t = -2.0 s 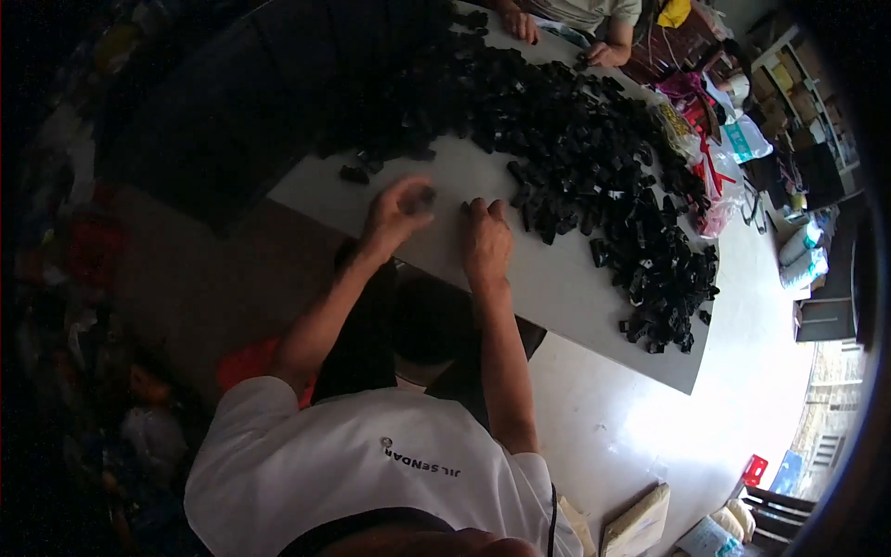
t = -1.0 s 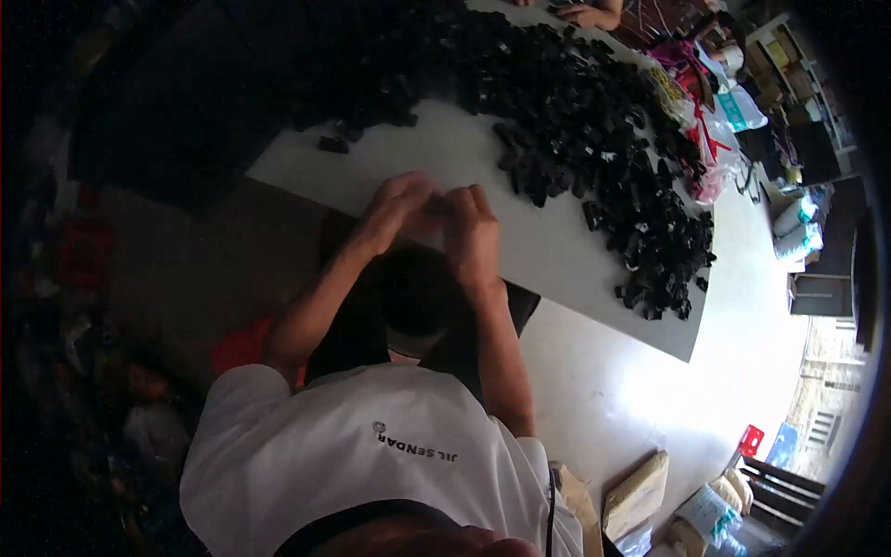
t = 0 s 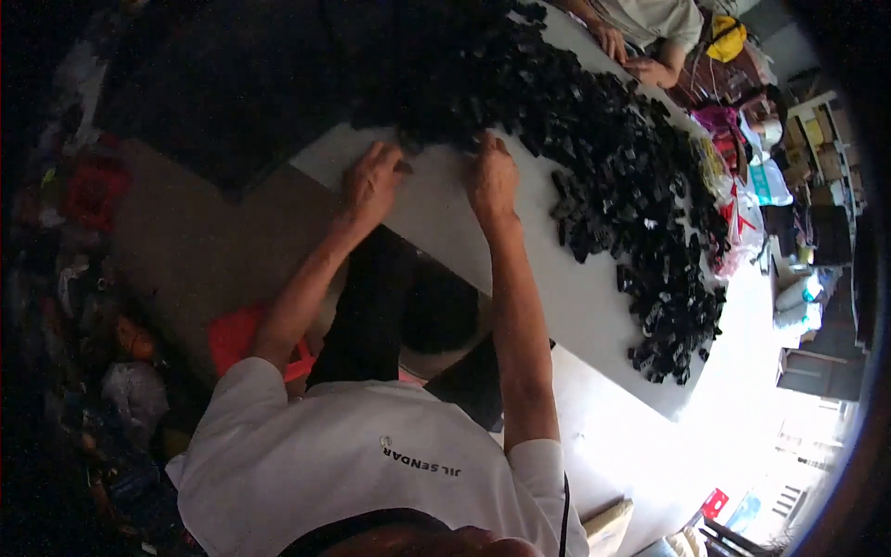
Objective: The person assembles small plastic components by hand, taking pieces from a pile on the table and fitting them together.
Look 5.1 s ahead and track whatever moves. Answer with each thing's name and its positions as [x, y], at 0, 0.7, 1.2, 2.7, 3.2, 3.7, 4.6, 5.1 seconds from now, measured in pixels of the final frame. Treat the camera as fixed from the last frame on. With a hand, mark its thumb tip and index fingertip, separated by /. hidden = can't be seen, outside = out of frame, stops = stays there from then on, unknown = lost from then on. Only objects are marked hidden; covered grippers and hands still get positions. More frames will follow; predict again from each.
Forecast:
dark plastic shell: [400, 164] [460, 217] [469, 257] hidden hidden hidden hidden hidden
small black plastic insert: [475, 143] [479, 228] hidden hidden hidden hidden hidden hidden
dark plastic shell: hidden hidden hidden [496, 230] [508, 256] [499, 260] hidden hidden
small black plastic insert: hidden hidden hidden [512, 243] [525, 264] [525, 275] hidden hidden
left hand: [395, 176]/[396, 158] [458, 224]/[465, 209] [470, 258]/[482, 242] [491, 245]/[499, 214] [501, 276]/[513, 247] [511, 278]/[509, 264] [555, 288]/[578, 271] [617, 304]/[642, 295]
right hand: [469, 162]/[476, 145] [475, 232]/[480, 226] [472, 271]/[474, 275] [507, 248]/[509, 238] [516, 270]/[522, 260] [513, 277]/[520, 267] [611, 337]/[639, 335] [635, 325]/[648, 318]

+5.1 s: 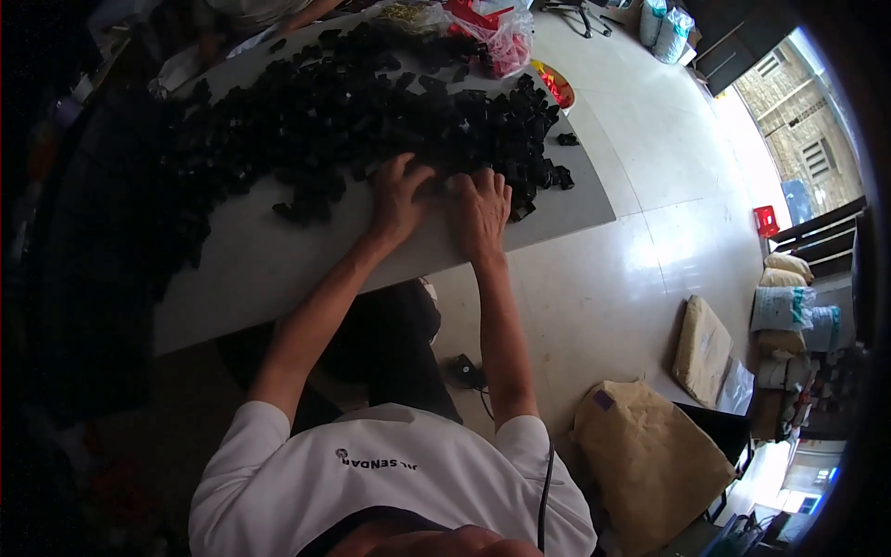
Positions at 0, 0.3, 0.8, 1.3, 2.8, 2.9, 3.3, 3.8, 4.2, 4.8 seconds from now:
dark plastic shell: [426, 188] [400, 210] [402, 212] hidden hidden hidden hidden hidden hidden hidden
small white plastic piece: hidden hidden [457, 187] [329, 296] hidden hidden hidden hidden hidden hidden
bunch of black plastic parts: hidden hidden hidden hidden hidden hidden hidden [432, 184] [439, 188] [379, 226]
left hand: [427, 199]/[433, 170] [399, 220]/[401, 192] [417, 233]/[425, 187] [326, 290]/[311, 273] outside [179, 528]/[165, 522] [391, 271]/[384, 215] [435, 228]/[426, 162] [453, 222]/[442, 160] [415, 269]/[385, 213]
right hand: [454, 197]/[459, 180] [452, 194]/[453, 181] [457, 194]/[465, 181] [325, 279]/[321, 266] [336, 268]/[327, 255] [343, 285]/[333, 276] [481, 248]/[500, 211] [442, 211]/[451, 161] [439, 210]/[451, 167] [386, 256]/[390, 215]

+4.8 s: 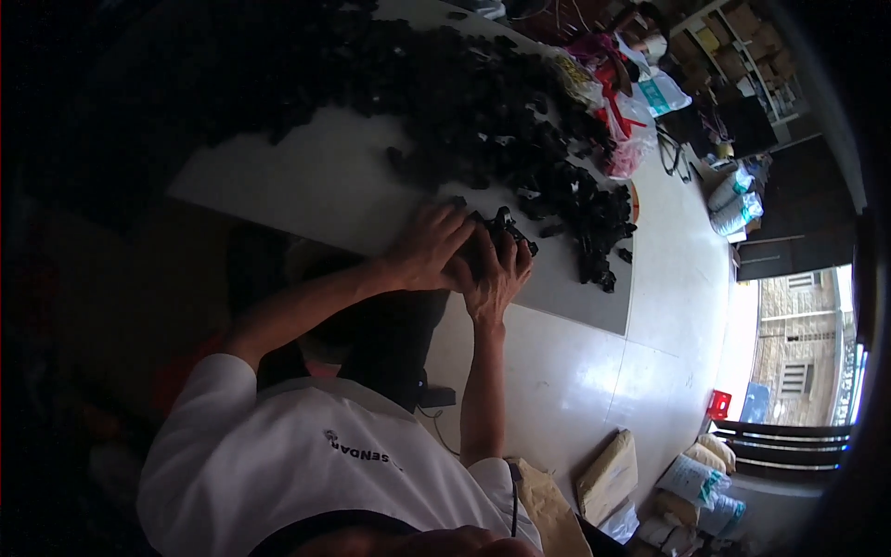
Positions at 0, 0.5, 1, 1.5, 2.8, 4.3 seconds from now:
bunch of black plastic parts: [487, 234] [336, 200] [286, 165] [263, 153] [263, 153] hidden
left hand: [466, 281]/[476, 222] [349, 241]/[350, 180] [287, 190]/[284, 143] [330, 210]/[338, 172] [374, 221]/[390, 190] [352, 215]/[356, 197]
right hand: [456, 257]/[481, 226] [338, 219]/[356, 181] [323, 150]/[330, 116] [278, 111]/[261, 93] [428, 136]/[427, 117] [400, 237]/[398, 224]

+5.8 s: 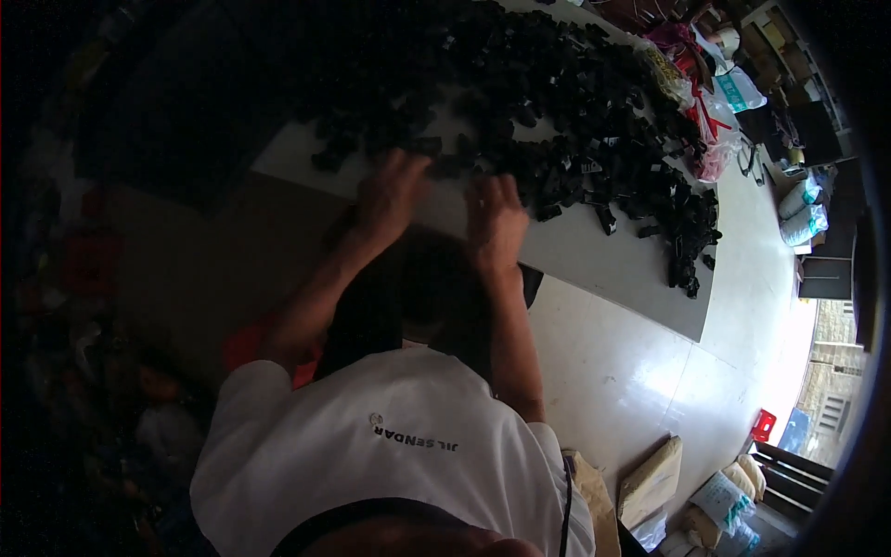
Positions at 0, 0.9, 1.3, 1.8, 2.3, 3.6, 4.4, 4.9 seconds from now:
dark plastic shell: hidden hidden hidden hidden hidden hidden [478, 186] [474, 221]
small black plastic insert: hidden hidden hidden hidden hidden hidden [501, 190] [506, 214]
left hand: [424, 178]/[426, 158] [465, 203]/[471, 184] [463, 221]/[465, 210] [460, 218]/[463, 191] [467, 225]/[467, 201] [460, 197]/[466, 175] [493, 205]/[494, 183] [482, 233]/[485, 214]
right hand: [469, 198]/[475, 189] [499, 195]/[497, 182] [495, 210]/[490, 188] [549, 229]/[547, 211] [546, 237]/[550, 225] [477, 255]/[482, 247] [516, 206]/[512, 187] [500, 231]/[505, 209]

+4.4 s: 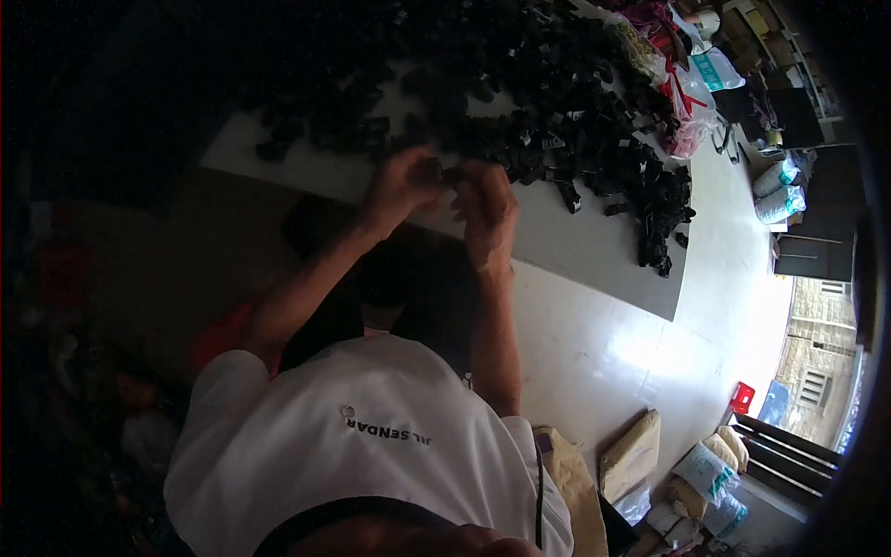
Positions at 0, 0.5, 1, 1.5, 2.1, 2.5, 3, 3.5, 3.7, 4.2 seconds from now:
dark plastic shell: [429, 174] [426, 211] [427, 217] [426, 228] hidden hidden hidden hidden hidden hidden
small black plastic insert: [452, 177] [459, 202] hidden hidden hidden hidden hidden hidden hidden hidden
dark plastic shell: hidden hidden hidden hidden [387, 164] [406, 183] [412, 181] [426, 213] [435, 224] hidden
small black plastic insert: hidden hidden hidden hidden hidden [508, 199] [519, 208] [453, 220] hidden hidden
left hand: [445, 193]/[446, 170] [434, 222]/[438, 202] [427, 224]/[437, 209] [412, 207]/[421, 213] [383, 189]/[381, 163] [399, 189]/[402, 174] [407, 203]/[410, 179] [429, 229]/[436, 211] [427, 227]/[432, 217] [412, 233]/[418, 219]
right hand: [469, 193]/[464, 174] [453, 220]/[457, 197] [431, 230]/[432, 207] [425, 231]/[431, 215] [421, 257]/[424, 251] [511, 210]/[510, 194] [515, 220]/[521, 207] [443, 224]/[445, 208] [438, 232]/[439, 217] [418, 252]/[417, 248]

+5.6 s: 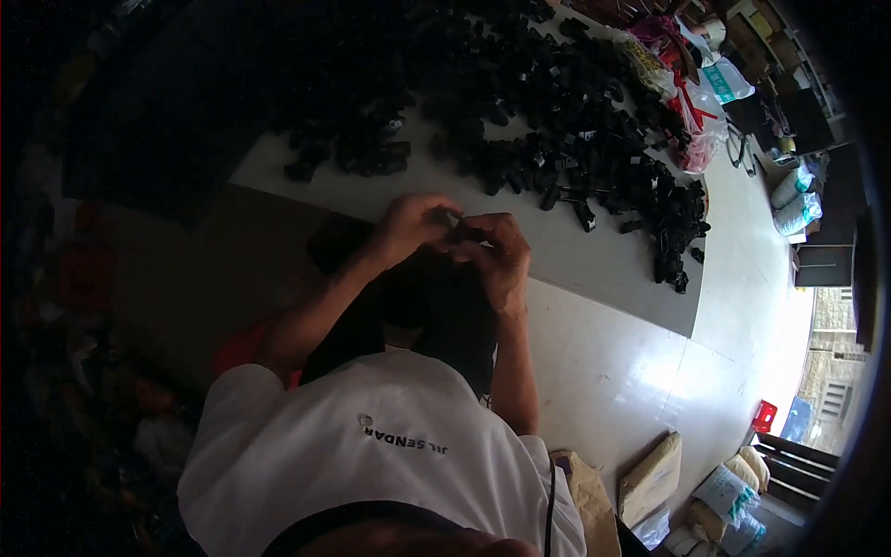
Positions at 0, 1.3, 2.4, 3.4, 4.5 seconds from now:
dark plastic shell: [395, 150] [395, 150] [395, 150] [402, 147] [412, 196]
small black plastic insert: hidden hidden hidden [472, 164] [464, 181]
left hand: [448, 230]/[459, 214] [389, 182]/[383, 155] [436, 220]/[438, 202] [388, 154]/[396, 137] [415, 205]/[417, 185]
right hand: [466, 240]/[469, 225] [436, 211]/[439, 201] [452, 218]/[456, 212] [480, 182]/[474, 170] [489, 189]/[469, 178]

